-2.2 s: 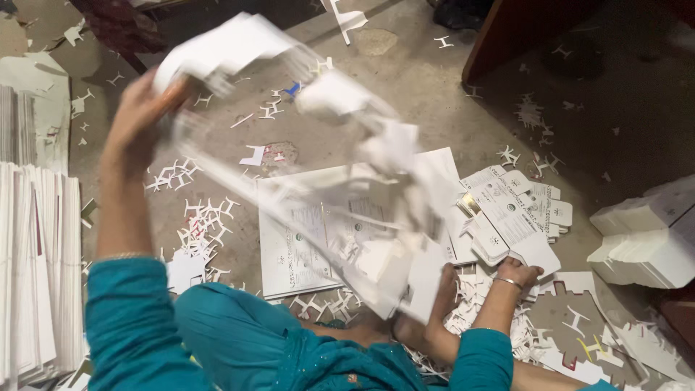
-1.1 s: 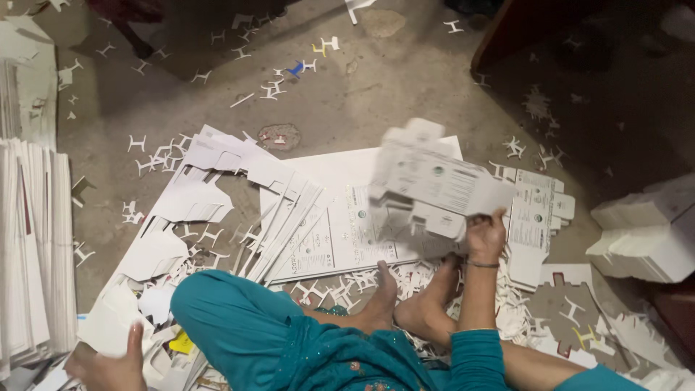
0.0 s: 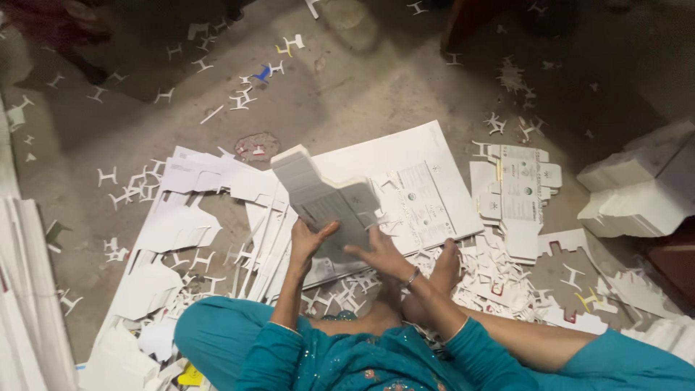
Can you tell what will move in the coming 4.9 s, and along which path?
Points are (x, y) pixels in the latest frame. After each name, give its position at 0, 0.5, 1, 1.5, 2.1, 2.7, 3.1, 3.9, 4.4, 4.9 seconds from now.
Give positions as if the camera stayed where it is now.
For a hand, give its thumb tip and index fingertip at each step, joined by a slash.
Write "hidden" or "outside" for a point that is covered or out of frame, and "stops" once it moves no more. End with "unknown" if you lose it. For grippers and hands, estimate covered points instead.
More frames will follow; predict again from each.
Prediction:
bundle of printed carton blanks: (331, 212) (350, 238) (349, 289) (328, 218) (450, 165) (524, 179) (528, 183) stops
stack of large printed die-cut sheets: (382, 195) (382, 195) (382, 195) (382, 195) (382, 195) (382, 195) (370, 191) (441, 198) hidden (418, 209)
left hand: (338, 224)/(327, 214) (340, 228)/(344, 227) (379, 261)/(396, 277) (326, 226)/(305, 221) (321, 205)/(311, 185) (325, 238)/(305, 213) (256, 217)/(243, 200) (244, 200)/(223, 192) (205, 200)/(189, 197) (197, 218)/(193, 204)
right hand: (348, 251)/(363, 226) (369, 233)/(377, 236) (394, 257)/(392, 265) (385, 266)/(385, 245) (487, 185)/(489, 166) (508, 189)/(523, 174) (438, 173)/(458, 171) (481, 193)/(485, 198) (573, 213)/(564, 212) (576, 201)/(565, 215)

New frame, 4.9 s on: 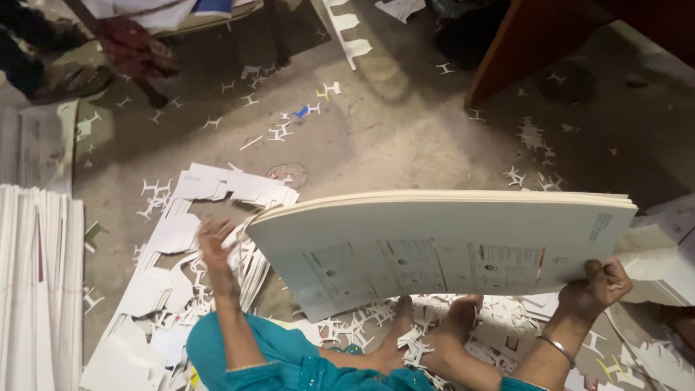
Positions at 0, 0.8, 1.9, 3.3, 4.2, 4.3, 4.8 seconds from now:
stack of large printed die-cut sheets: (434, 248) (439, 244) (348, 231) (333, 239) (346, 239) stops
left hand: (220, 235)/(217, 221) (244, 243)/(220, 222) (168, 245)/(185, 231) (173, 256)/(183, 239) (224, 210)/(197, 221) (242, 202)/(195, 207) (416, 216)/(417, 198)
right hand: (596, 261)/(584, 275) (591, 269)/(588, 273) (522, 226)/(515, 212) (483, 229)/(479, 223) (473, 198)/(461, 209) (475, 199)/(460, 210) (480, 204)/(500, 197)

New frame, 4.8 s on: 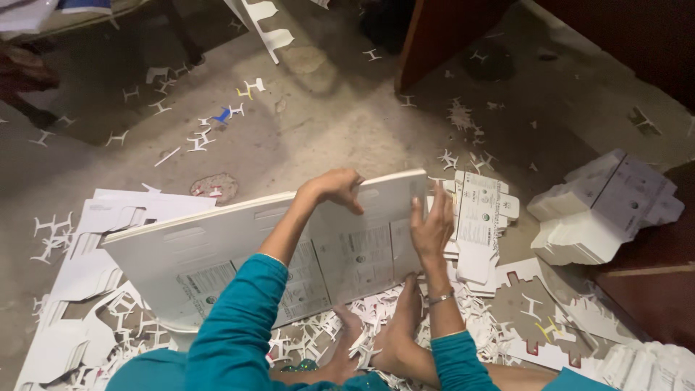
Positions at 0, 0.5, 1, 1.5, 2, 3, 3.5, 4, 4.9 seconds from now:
stack of large printed die-cut sheets: (282, 255) (272, 278) (269, 299) (273, 271) (274, 270) (277, 246) (287, 255) stops
bundle of printed carton blanks: hidden hidden hidden hidden (365, 267) (364, 266) (361, 253) (357, 253) (352, 261)
left hand: (361, 212)/(360, 193) (359, 256)/(384, 243) (363, 281)/(389, 271) (359, 241)/(378, 234) (374, 226)/(381, 224) (337, 164)/(324, 161) (374, 228)/(369, 217) (350, 212)/(348, 202) (326, 231)/(324, 220)
right hand: (418, 194)/(436, 184) (386, 196)/(407, 209) (376, 221)/(398, 228) (376, 242)/(393, 216) (380, 251)/(394, 237) (385, 220)/(378, 226) (427, 209)/(416, 210) (402, 220)/(385, 224) (368, 239)/(365, 216)

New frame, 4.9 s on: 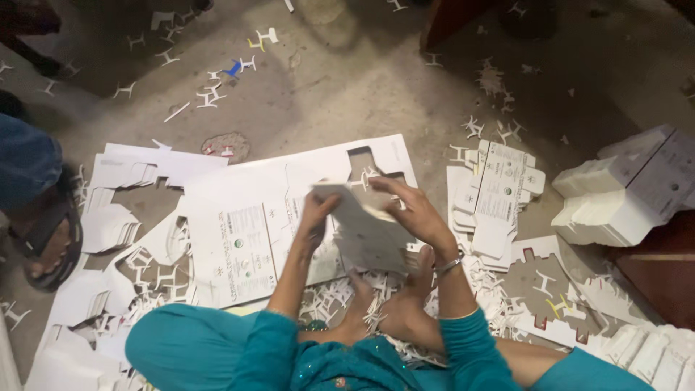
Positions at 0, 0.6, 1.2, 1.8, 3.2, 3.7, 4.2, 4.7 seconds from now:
bundle of printed carton blanks: (364, 228) (360, 284) (383, 237) (342, 243) (259, 210) (305, 193) (333, 207) (322, 211)
left hand: (339, 197)/(337, 185) (324, 225)/(332, 220) (313, 214)/(319, 210) (298, 296)/(277, 196) (260, 230)/(249, 209) (346, 273)/(346, 256) (305, 207)/(290, 188) (285, 214)/(266, 201)
right hand: (382, 208)/(380, 184) (369, 278)/(367, 276) (401, 228)/(410, 207) (279, 261)/(286, 257) (292, 202)/(294, 173) (331, 200)/(329, 184) (342, 206)/(340, 186) (327, 204)/(320, 187)

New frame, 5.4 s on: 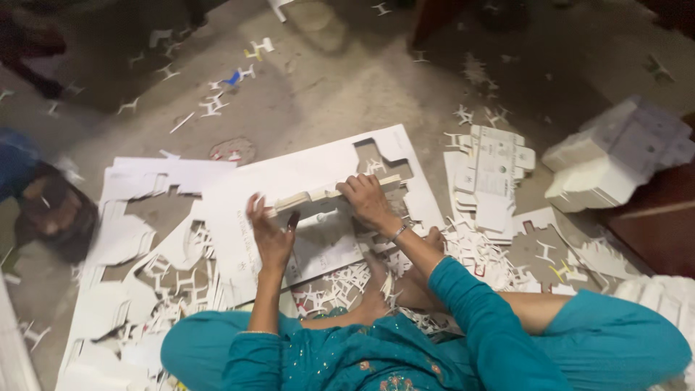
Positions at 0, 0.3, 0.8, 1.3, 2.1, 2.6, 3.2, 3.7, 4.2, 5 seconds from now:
stack of large printed die-cut sheets: (320, 217) (320, 217) (320, 217) (318, 207) (315, 200) (299, 206) (249, 220) (269, 222) (277, 212) (284, 205)
bundle of printed carton blanks: (331, 206) (439, 142) (498, 169) stops
bundle of printed carton blanks: hidden hidden hidden hidden hidden hidden (307, 250) (313, 218) (357, 272) (323, 255)
left hand: (298, 214)/(264, 198) (275, 210)/(227, 203) (247, 216)/(215, 226) (237, 221)/(209, 240) (274, 192)/(214, 193) (365, 162)/(353, 158) (297, 129)/(270, 135) (262, 178)/(232, 183) (209, 166)/(211, 179) (322, 219)/(324, 190)
right hand: (343, 197)/(339, 187) (456, 154)/(468, 137) (499, 187)/(521, 186) (344, 181)/(349, 176) (337, 183)/(340, 173) (338, 222)/(341, 213) (339, 249)/(336, 238) (324, 214)/(324, 186) (401, 237)/(391, 224) (336, 234)/(328, 194)

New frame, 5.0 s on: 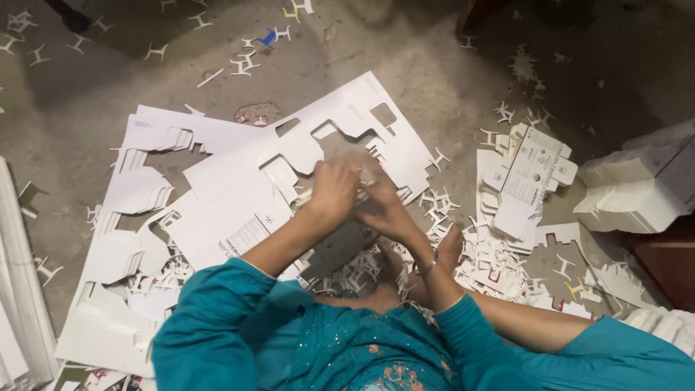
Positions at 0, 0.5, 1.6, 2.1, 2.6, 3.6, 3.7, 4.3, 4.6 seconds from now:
bundle of printed carton blanks: (337, 237) (312, 232) (268, 244) (274, 238) (291, 229) (284, 234) (294, 227) (253, 228) (250, 228)
left hand: (340, 200)/(347, 171) (289, 214)/(291, 218) (232, 251)/(211, 237) (244, 243)/(232, 229) (255, 231)/(234, 210) (259, 227)/(241, 214) (264, 220)/(240, 209) (245, 225)/(243, 205) (234, 232)/(232, 210)
right hand: (352, 218)/(351, 176) (355, 236)/(352, 217) (318, 262)/(327, 232) (322, 274)/(329, 263) (325, 265)/(324, 250) (329, 270)/(323, 256) (327, 267)/(325, 255) (304, 257)/(301, 221) (291, 261)/(296, 243)

